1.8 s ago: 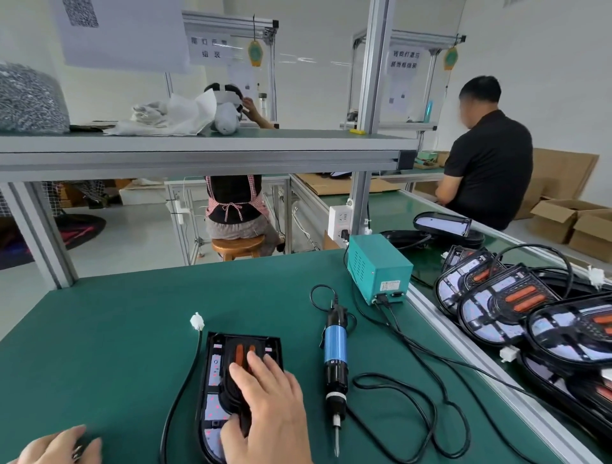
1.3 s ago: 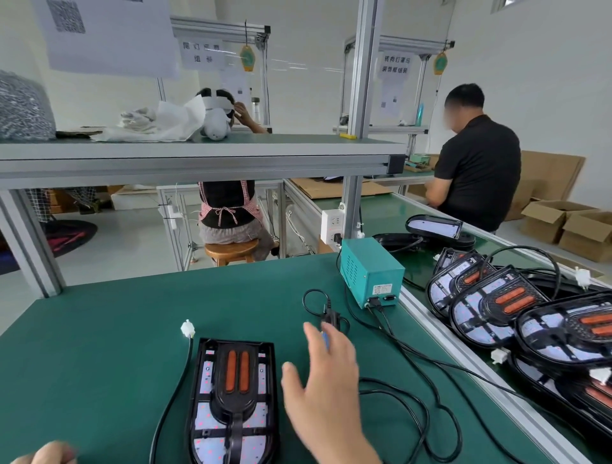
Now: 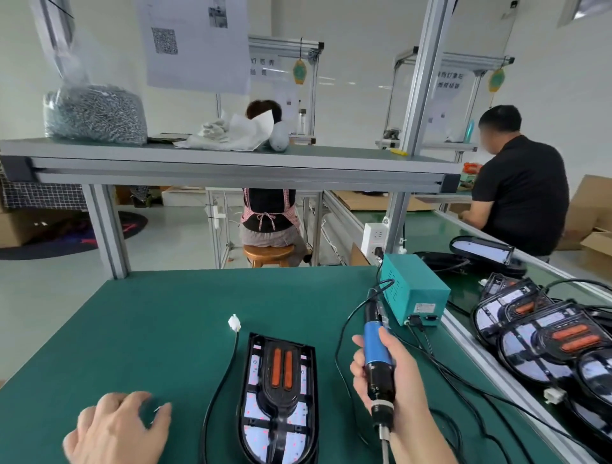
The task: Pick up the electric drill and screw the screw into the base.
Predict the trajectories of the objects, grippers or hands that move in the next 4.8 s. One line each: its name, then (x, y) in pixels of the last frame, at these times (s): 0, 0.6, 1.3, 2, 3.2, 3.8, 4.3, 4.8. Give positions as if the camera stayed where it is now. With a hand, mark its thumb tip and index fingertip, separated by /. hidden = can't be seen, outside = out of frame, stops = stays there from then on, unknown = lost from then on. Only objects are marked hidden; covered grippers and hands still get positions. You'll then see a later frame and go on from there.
blue and black electric screwdriver: (379, 362) (373, 364) (347, 336) (352, 332) (342, 331) (348, 318) (349, 311) (350, 306)
small silver screw: hidden hidden hidden (273, 401) (255, 384) hidden hidden hidden
left hand: (170, 412)/(156, 405) (155, 395)/(155, 391) (263, 391)/(270, 385) (271, 405)/(279, 406) (256, 393)/(260, 386) (288, 386)/(289, 422) unknown
right hand: (372, 330)/(351, 341) (367, 331)/(351, 330) (353, 296)/(346, 304) (357, 295)/(350, 293) (346, 298)/(347, 301) (341, 290)/(347, 296) (341, 286)/(347, 293) (342, 284)/(348, 290)

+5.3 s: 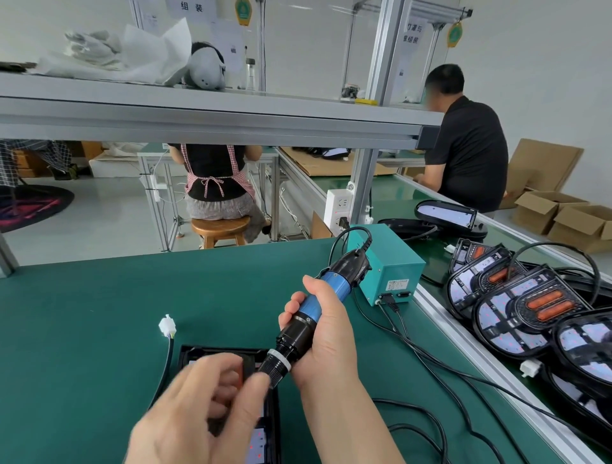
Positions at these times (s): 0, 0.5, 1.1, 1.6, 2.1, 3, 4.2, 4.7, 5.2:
blue and black electric screwdriver: (307, 317) (316, 310) (314, 284) (306, 254) (308, 250) (285, 272) (288, 285) (313, 316) (345, 357)
black lamp assembly with orange strips and cable: (228, 415) (228, 415) (229, 422) (229, 404) (234, 423) (232, 434) (230, 435) (229, 458) outside
small silver screw: hidden (237, 427) (242, 393) (251, 357) (257, 345) (253, 365) hidden hidden hidden
left hand: (263, 386)/(255, 371) (224, 387)/(197, 322) (220, 400)/(221, 359) (235, 409)/(233, 365) (234, 394)/(228, 352) (228, 397)/(223, 357) (230, 399)/(225, 359) (230, 399)/(221, 347) outside
right hand: (293, 279)/(302, 283) (300, 273)/(309, 277) (301, 246)/(311, 252) (292, 224)/(305, 224) (297, 220)/(309, 222) (270, 249)/(283, 248) (269, 261)/(285, 249) unknown

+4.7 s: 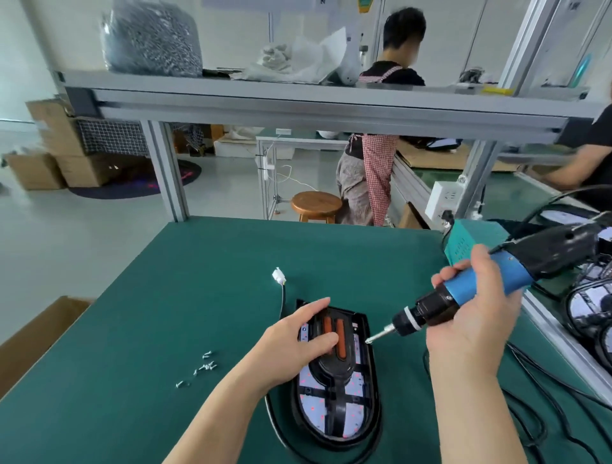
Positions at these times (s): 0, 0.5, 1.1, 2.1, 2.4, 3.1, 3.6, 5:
blue and black electric screwdriver: (416, 285) (445, 321) (465, 329) (455, 333) (450, 335) (443, 334) (434, 328) (434, 332)
small silver screw: hidden hidden hidden (338, 381) (337, 381) (335, 379) (333, 375) (326, 376)
left hand: (337, 334)/(330, 296) (190, 349)/(193, 349) (194, 344)/(203, 348) (333, 391)/(331, 379) unknown

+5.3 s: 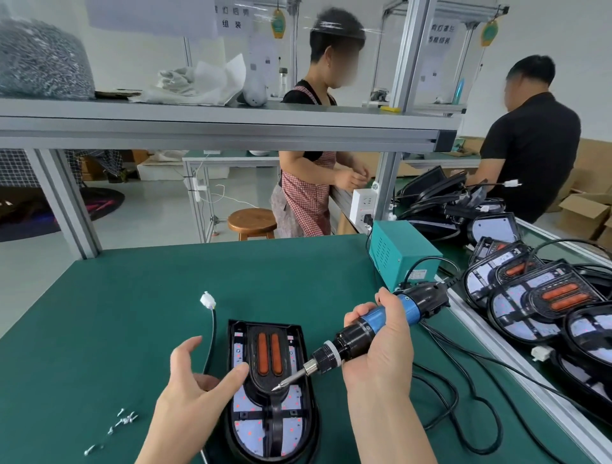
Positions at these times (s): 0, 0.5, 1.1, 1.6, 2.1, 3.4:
blue and black electric screwdriver: (369, 323) (382, 292) (372, 285) (369, 280) (360, 288) (340, 317)
small silver screw: (275, 388) (306, 365) (308, 364) (311, 362) (311, 376) hidden
left hand: (246, 365)/(204, 334) (272, 373)/(231, 324) (271, 376)/(240, 328) (279, 374)/(242, 328) (280, 372)/(247, 327) (272, 373)/(246, 330)
right hand: (373, 287)/(377, 295) (386, 256)/(390, 260) (371, 253)/(377, 257) (367, 248)/(374, 251) (354, 254)/(362, 255) (323, 293)/(330, 284)

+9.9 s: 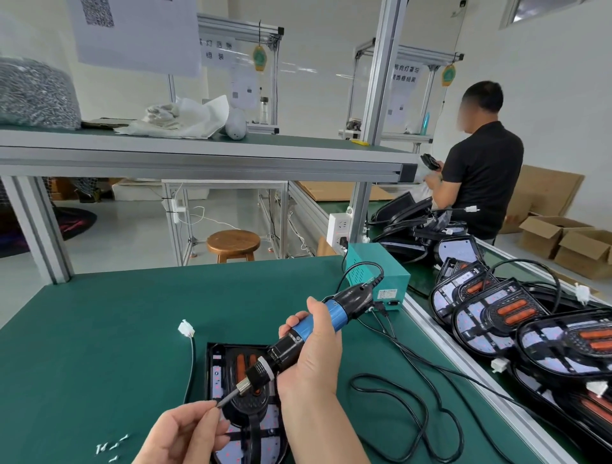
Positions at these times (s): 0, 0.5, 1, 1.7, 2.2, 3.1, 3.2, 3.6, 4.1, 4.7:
blue and black electric screwdriver: (300, 333) (295, 335) (295, 336) (298, 325) (292, 320) (260, 333) (256, 336) (270, 329) (274, 335) (271, 338)
small silver screw: (217, 406) (211, 408) (215, 406) (215, 403) (233, 421) (213, 436) (212, 435) hidden hidden hidden
left hand: (218, 415)/(221, 410) (211, 418)/(217, 401) (213, 416)/(221, 399) (182, 370)/(199, 353) (241, 370)/(215, 380) (238, 378)/(229, 374) (234, 379)/(228, 375) (238, 377)/(229, 375) (224, 372)/(209, 367) (236, 381)/(229, 376)
right hand: (301, 301)/(308, 306) (294, 303)/(301, 309) (291, 306)/(297, 313) (293, 295)/(301, 299) (286, 289)/(294, 291) (245, 305)/(257, 297) (241, 309)/(253, 300) (254, 301)/(264, 294) (262, 305)/(273, 298) (259, 310)/(270, 303)

